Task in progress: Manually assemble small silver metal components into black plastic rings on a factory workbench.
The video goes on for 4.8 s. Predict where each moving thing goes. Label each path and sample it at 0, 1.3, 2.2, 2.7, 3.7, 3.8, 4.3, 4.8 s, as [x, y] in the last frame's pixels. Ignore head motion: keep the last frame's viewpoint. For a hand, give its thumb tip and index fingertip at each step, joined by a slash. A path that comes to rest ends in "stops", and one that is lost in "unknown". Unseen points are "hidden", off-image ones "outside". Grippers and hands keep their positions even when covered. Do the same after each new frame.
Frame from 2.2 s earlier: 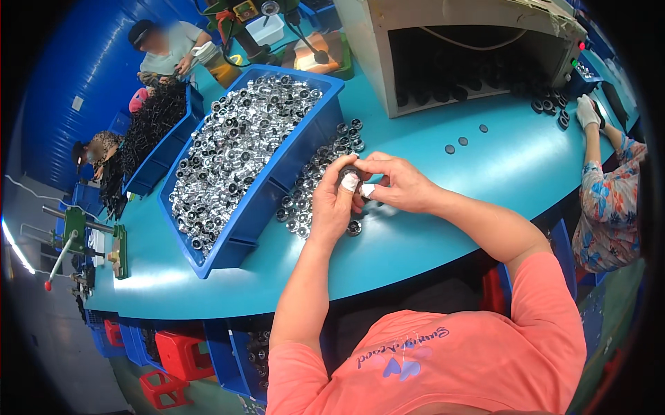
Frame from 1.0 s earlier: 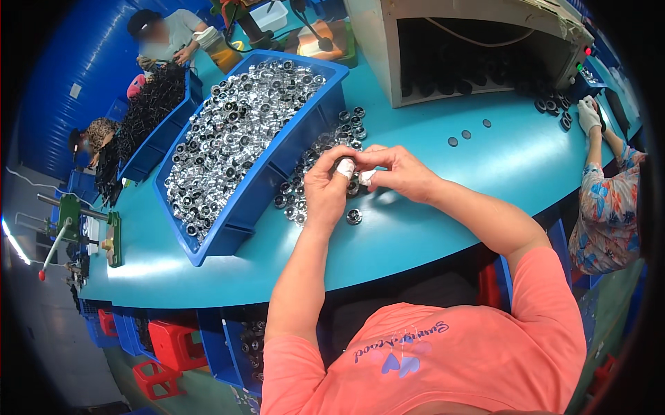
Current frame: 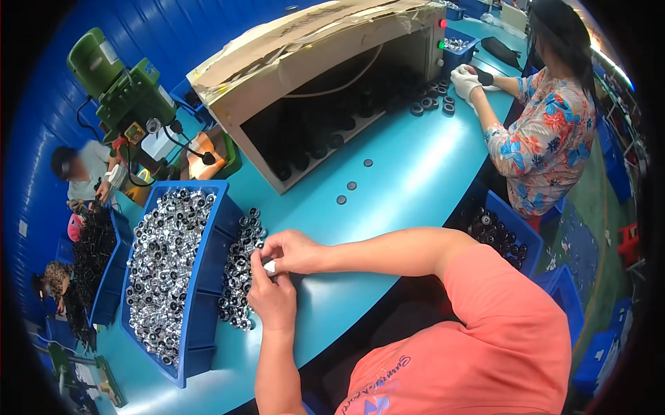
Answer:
left hand: [276, 270]/[257, 251] [255, 267]/[255, 255] [278, 267]/[258, 246] [280, 267]/[260, 246] stops
right hand: [265, 271]/[265, 260] [262, 263]/[259, 267] [271, 261]/[265, 257] [269, 259]/[267, 257] [267, 253]/[257, 240] [267, 253]/[256, 242] [268, 251]/[257, 243] [265, 244]/[256, 242]

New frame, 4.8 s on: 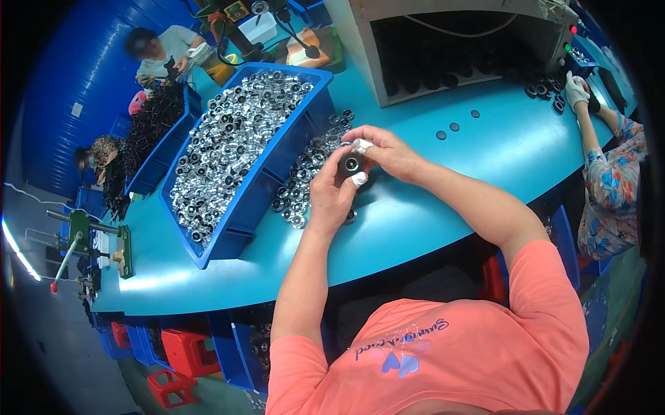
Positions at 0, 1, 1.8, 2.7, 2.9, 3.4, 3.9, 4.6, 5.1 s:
left hand: [363, 176]/[350, 149] [337, 262]/[334, 244] [402, 210]/[406, 203] [400, 209]/[404, 203] [398, 209]/[402, 203] [374, 181]/[377, 171] [314, 153]/[330, 138] [305, 152]/[330, 139] [304, 150]/[329, 139]
right hand: [353, 147]/[343, 142] [373, 125]/[368, 118] [361, 25]/[362, 9] [359, 26]/[364, 5] [361, 34]/[364, 23] [387, 82]/[389, 78] [349, 157]/[338, 137] [360, 122]/[351, 113] [357, 141]/[350, 125]

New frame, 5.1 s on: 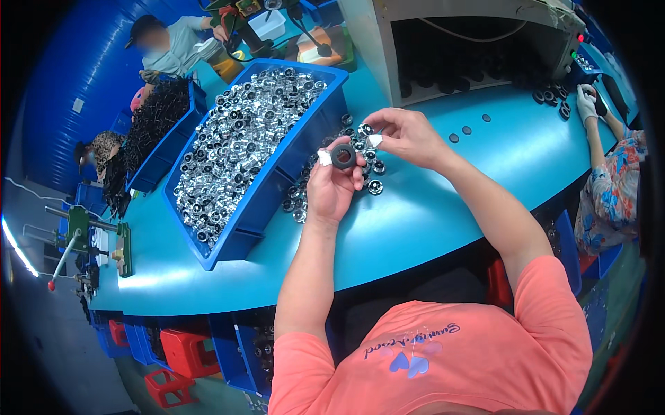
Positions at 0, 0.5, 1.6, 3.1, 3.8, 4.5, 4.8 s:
black plastic ring: [343, 157] [348, 158] [353, 159] [350, 157] [360, 155] [358, 158] [353, 156]
silver metal hub: [367, 130] [359, 154] [367, 154] [352, 160] [361, 157] [359, 158] [353, 156]
left hand: [320, 149]/[346, 138] [327, 149]/[353, 139] [333, 149]/[356, 140] [354, 158]/[355, 145] [374, 171]/[358, 135] [374, 169]/[362, 142] [372, 165]/[356, 141]
right hand: [375, 142]/[368, 125] [372, 162]/[362, 144] [375, 161]/[370, 146] [367, 165]/[354, 158] [364, 161]/[358, 152] [366, 162]/[354, 152] [369, 151]/[354, 148]

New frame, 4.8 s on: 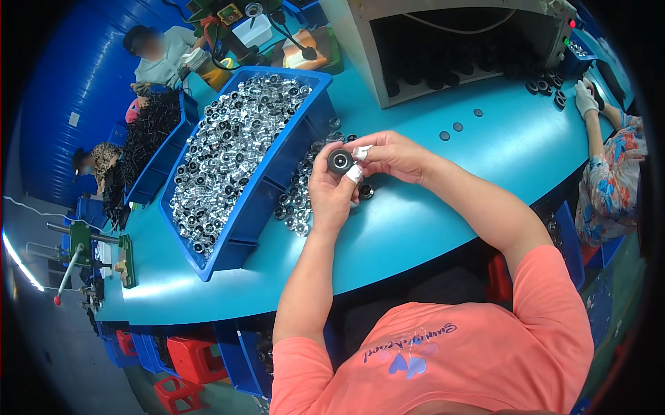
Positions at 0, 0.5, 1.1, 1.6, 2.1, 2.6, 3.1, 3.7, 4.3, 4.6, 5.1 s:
black plastic ring: [340, 161] [346, 159] [346, 160] [350, 164] [286, 264] hidden hidden hidden hidden hidden hidden
silver metal hub: [340, 161] [347, 159] [346, 160] [350, 164] [286, 264] hidden hidden hidden hidden hidden hidden
left hand: [359, 169]/[342, 145] [351, 166]/[348, 145] [361, 169]/[348, 143] [366, 174]/[350, 146] [311, 274]/[296, 242] [346, 268]/[344, 250] [415, 223]/[421, 215] stops
right hand: [355, 155]/[341, 152] [354, 153]/[345, 152] [353, 147]/[347, 148] [358, 151]/[354, 142] [377, 114]/[372, 112] [394, 82]/[389, 78] [361, 42]/[356, 35] [360, 40]/[357, 37] [366, 52]/[369, 48] [364, 47]/[366, 44] [373, 44]/[377, 38]

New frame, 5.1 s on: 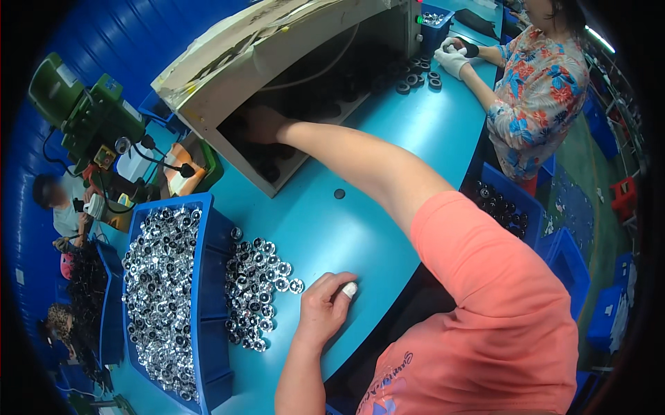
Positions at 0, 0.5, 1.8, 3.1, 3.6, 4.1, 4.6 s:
black plastic ring: hidden [273, 242] [255, 268] stops
left hand: [348, 287]/[352, 278] [288, 271]/[260, 252] [272, 273]/[245, 256] [274, 279]/[242, 260] [277, 277]/[245, 259] stops
right hand: [239, 134]/[241, 125] [284, 250]/[259, 238] [252, 234]/[239, 233] [272, 256]/[252, 246] [271, 263]/[254, 253] stops

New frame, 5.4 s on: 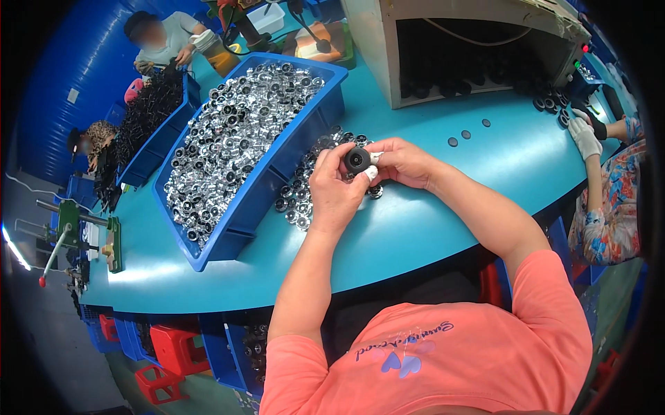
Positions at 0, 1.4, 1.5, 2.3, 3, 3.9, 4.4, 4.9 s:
silver metal hub: hidden [358, 155] [358, 156] [346, 162] [347, 158] hidden hidden hidden
left hand: [368, 171]/[355, 147] [364, 168]/[350, 135] [364, 168]/[350, 135] [341, 157]/[356, 144] [345, 155]/[353, 141] [345, 161]/[347, 147] [342, 158]/[346, 149] [365, 171]/[355, 139]
right hand: [369, 161]/[352, 160] [370, 163]/[358, 146] [370, 163]/[358, 147] [367, 168]/[354, 148] [371, 168]/[352, 145] [358, 170]/[349, 153] [354, 173]/[348, 158] [361, 160]/[352, 149]

